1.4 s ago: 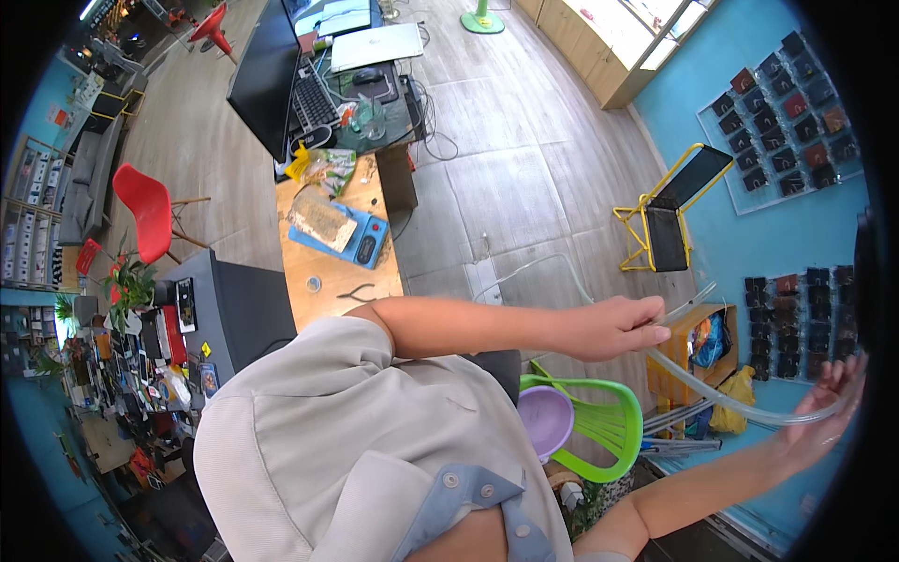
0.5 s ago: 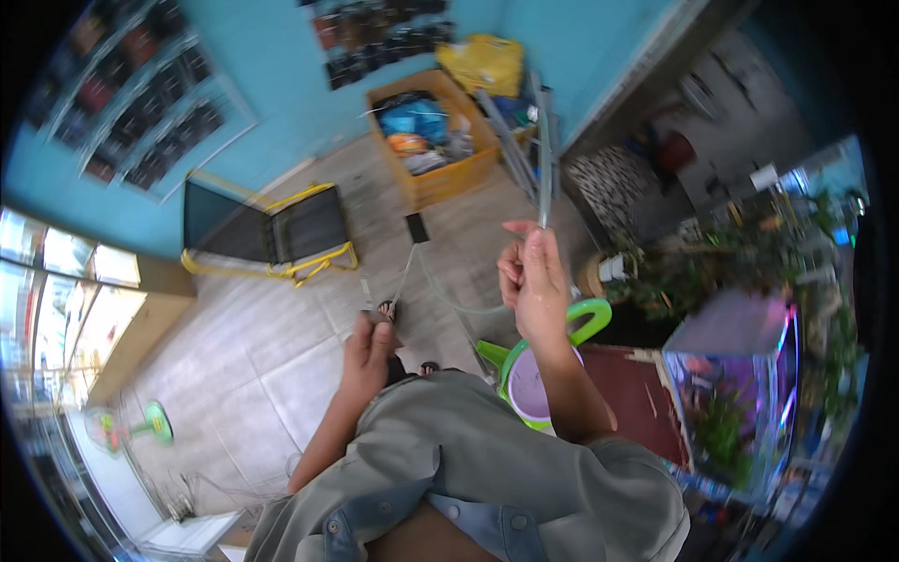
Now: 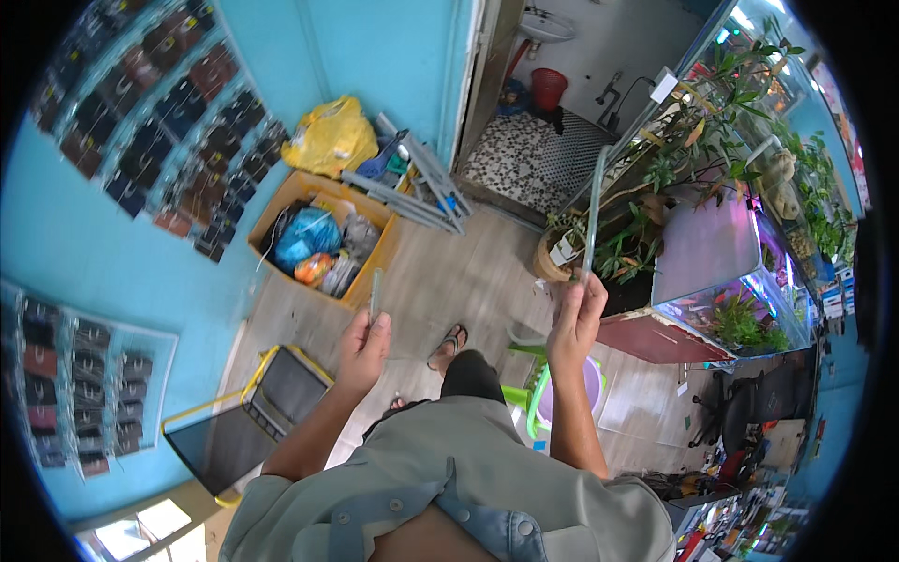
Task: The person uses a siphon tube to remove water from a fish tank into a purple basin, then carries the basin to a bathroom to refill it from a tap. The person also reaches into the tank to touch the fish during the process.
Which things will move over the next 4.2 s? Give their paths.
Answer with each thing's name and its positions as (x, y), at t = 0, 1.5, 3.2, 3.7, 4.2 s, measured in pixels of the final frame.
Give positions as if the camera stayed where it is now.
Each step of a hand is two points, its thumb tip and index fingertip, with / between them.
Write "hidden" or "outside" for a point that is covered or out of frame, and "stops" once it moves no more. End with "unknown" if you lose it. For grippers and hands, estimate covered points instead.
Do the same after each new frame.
clear siphon tube: (593, 225) (626, 16) (647, 7) (645, 15) (639, 19)
left hand: (386, 318)/(384, 334) (552, 19)/(555, 28) outside unknown
right hand: (576, 288)/(579, 273) (659, 2)/(662, 3) unknown

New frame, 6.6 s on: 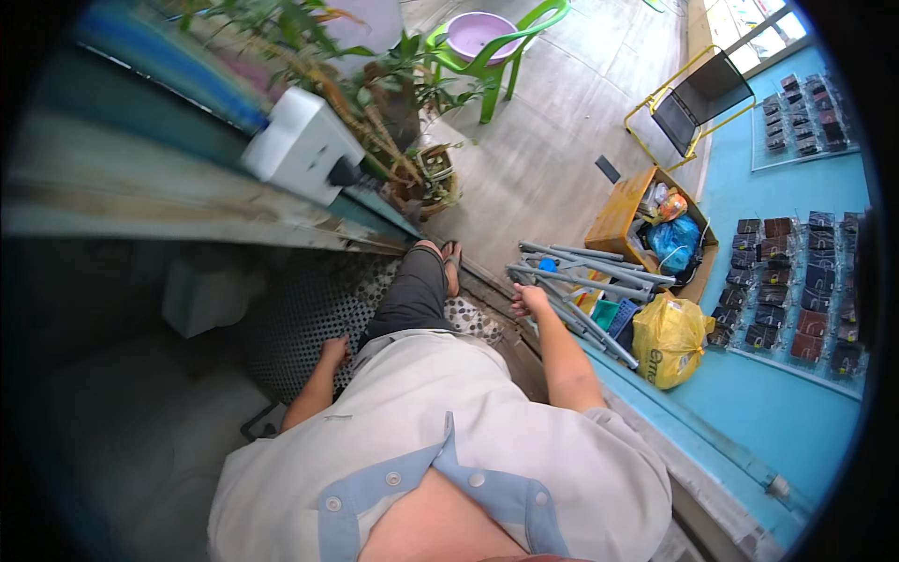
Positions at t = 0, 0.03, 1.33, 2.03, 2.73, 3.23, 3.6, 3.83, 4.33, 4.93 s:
purple plastic basin: (483, 34) (483, 34) (483, 34) (483, 34) (481, 49) (481, 49) (481, 48) (480, 44) (475, 29) (480, 5)
left hand: (347, 332)/(347, 345) (349, 330)/(349, 343) (469, 133)/(483, 145) (437, 42)/(442, 51) (444, 55)/(448, 65) (446, 53)/(453, 65) (445, 51)/(453, 64) (444, 48)/(452, 61) (438, 34)/(448, 47) (439, 14)/(452, 28)
right hand: (512, 284)/(513, 290) (514, 281)/(514, 287) (617, 39)/(613, 47) outside (500, 29)/(501, 29) (500, 28)/(504, 30) (502, 27)/(505, 30) (500, 23)/(503, 26) (494, 7)/(497, 10) outside

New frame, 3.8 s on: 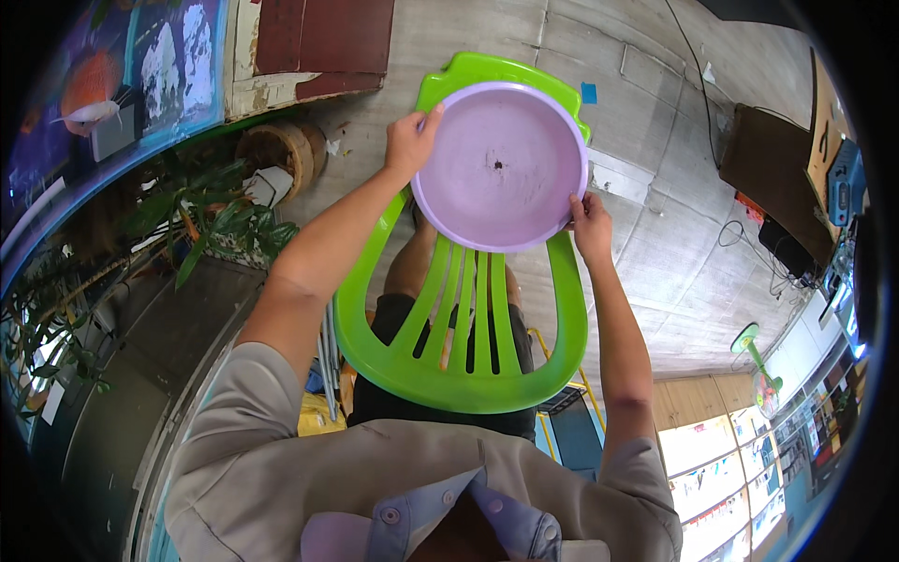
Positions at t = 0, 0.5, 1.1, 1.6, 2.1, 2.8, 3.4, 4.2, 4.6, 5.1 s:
purple plastic basin: (500, 166) (503, 165) (490, 215) (403, 316) (283, 391) (214, 389) (173, 360) (130, 325) (108, 293) (88, 241)
left hand: (441, 109)/(423, 134) (429, 101)/(411, 132) (360, 139)/(358, 179) (236, 270)/(273, 287) (186, 367)/(220, 368) (170, 387)/(193, 388) (151, 367)/(169, 367) (109, 328)/(123, 326) (89, 289)/(101, 288) (67, 234)/(79, 236)
right hand: (574, 196)/(576, 198) (593, 195)/(595, 195) (629, 242)/(629, 234) (590, 331)/(593, 304) (360, 423)/(380, 394) (208, 388)/(219, 372) (154, 350)/(161, 339) (115, 317)/(120, 307) (100, 290)/(107, 283) (87, 239)/(94, 230)

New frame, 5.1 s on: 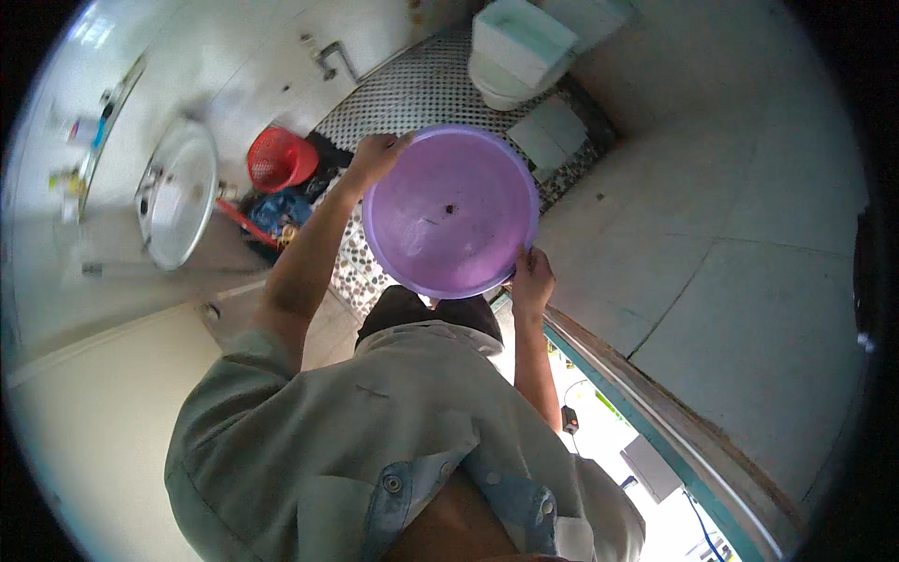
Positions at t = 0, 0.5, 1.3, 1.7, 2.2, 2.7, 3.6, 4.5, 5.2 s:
purple plastic basin: (451, 211) (492, 163) (504, 180) (506, 185) (531, 179) (515, 191) (373, 124) (346, 99) (355, 92)
left hand: (414, 137)/(398, 157) (486, 104)/(466, 118) (501, 140)/(488, 145) (496, 145)/(488, 145) (507, 145)/(506, 142) (476, 166)/(474, 165) (353, 141)/(354, 146) (319, 120)/(310, 122) (354, 110)/(348, 100)
right hand: (519, 250)/(525, 252) (536, 214)/(539, 218) (531, 207)/(527, 213) (535, 208)/(536, 215) (561, 204)/(561, 209) (555, 194)/(555, 200) (313, 57)/(313, 45) (379, 88)/(384, 90) (388, 84)/(388, 85)

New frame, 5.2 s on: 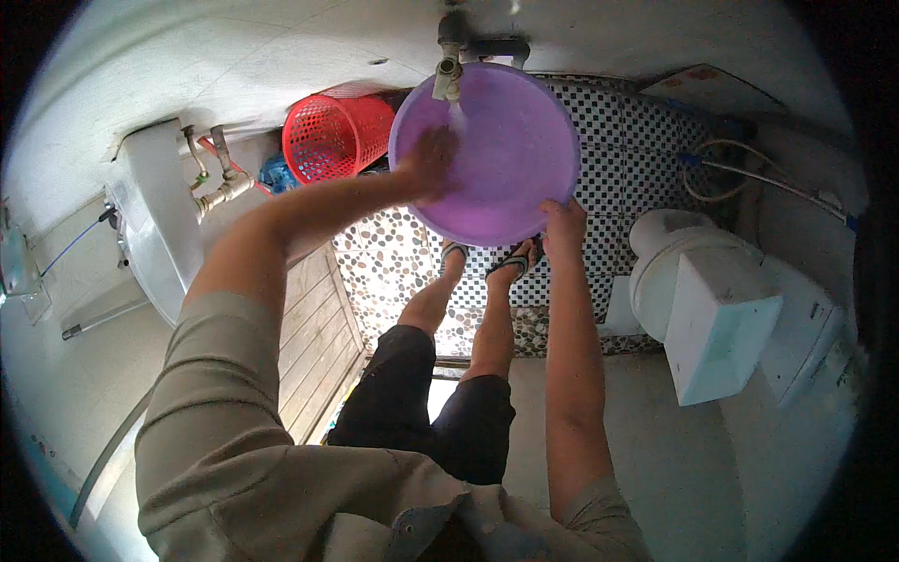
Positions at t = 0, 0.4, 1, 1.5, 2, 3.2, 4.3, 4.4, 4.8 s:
purple plastic basin: (485, 155) (452, 153) (471, 161) (437, 191) (462, 158) (564, 333) (485, 175) (469, 151) (452, 159)
left hand: (464, 183)/(468, 147) (496, 218)/(521, 186) (429, 210)/(432, 184) (452, 168)/(473, 150) (412, 138)/(411, 117) (397, 55)/(441, 40) (452, 59)/(448, 39) (446, 58)/(433, 40) (383, 141)/(344, 128)
right hand: (538, 205)/(539, 194) (514, 203)/(514, 196) (517, 214)/(519, 207) (491, 243)/(496, 237) (500, 222)/(502, 216) (570, 350)/(566, 349) (522, 232)/(527, 227) (508, 209)/(513, 204) (505, 202)/(507, 199)

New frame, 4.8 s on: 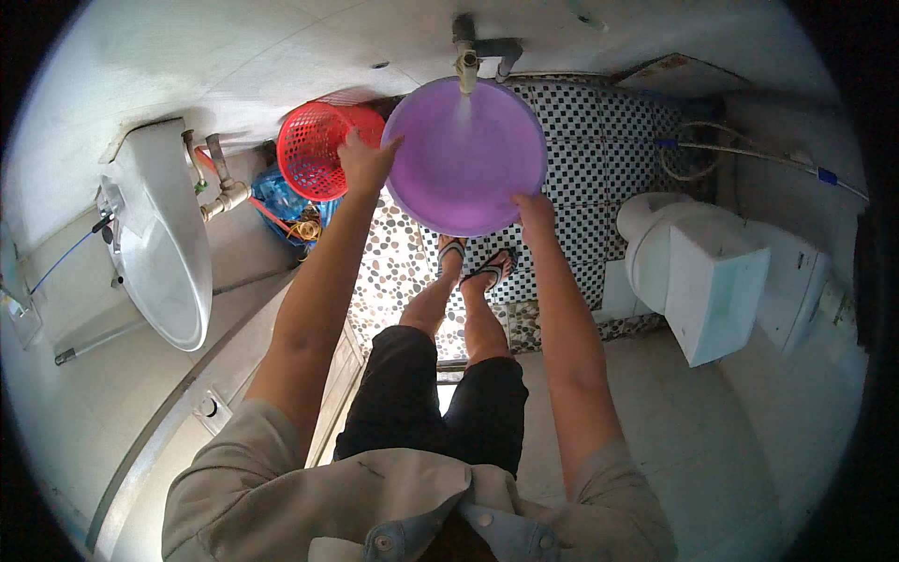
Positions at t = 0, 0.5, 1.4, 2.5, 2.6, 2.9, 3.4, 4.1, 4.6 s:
purple plastic basin: (464, 156) (474, 152) (474, 160) (443, 158) stops
left hand: (401, 137)/(362, 125) (416, 187)/(419, 178) (416, 204)/(418, 193) (371, 186)/(379, 181) (368, 186)/(378, 182) (352, 179)/(365, 179) (359, 181)/(371, 182) (360, 182)/(371, 180) (358, 183)/(373, 189)
right hand: (515, 194)/(516, 192) (530, 139)/(563, 117) (509, 79)/(512, 44) (524, 60)/(525, 90) (524, 61)/(523, 92) (520, 60)/(528, 80) stops

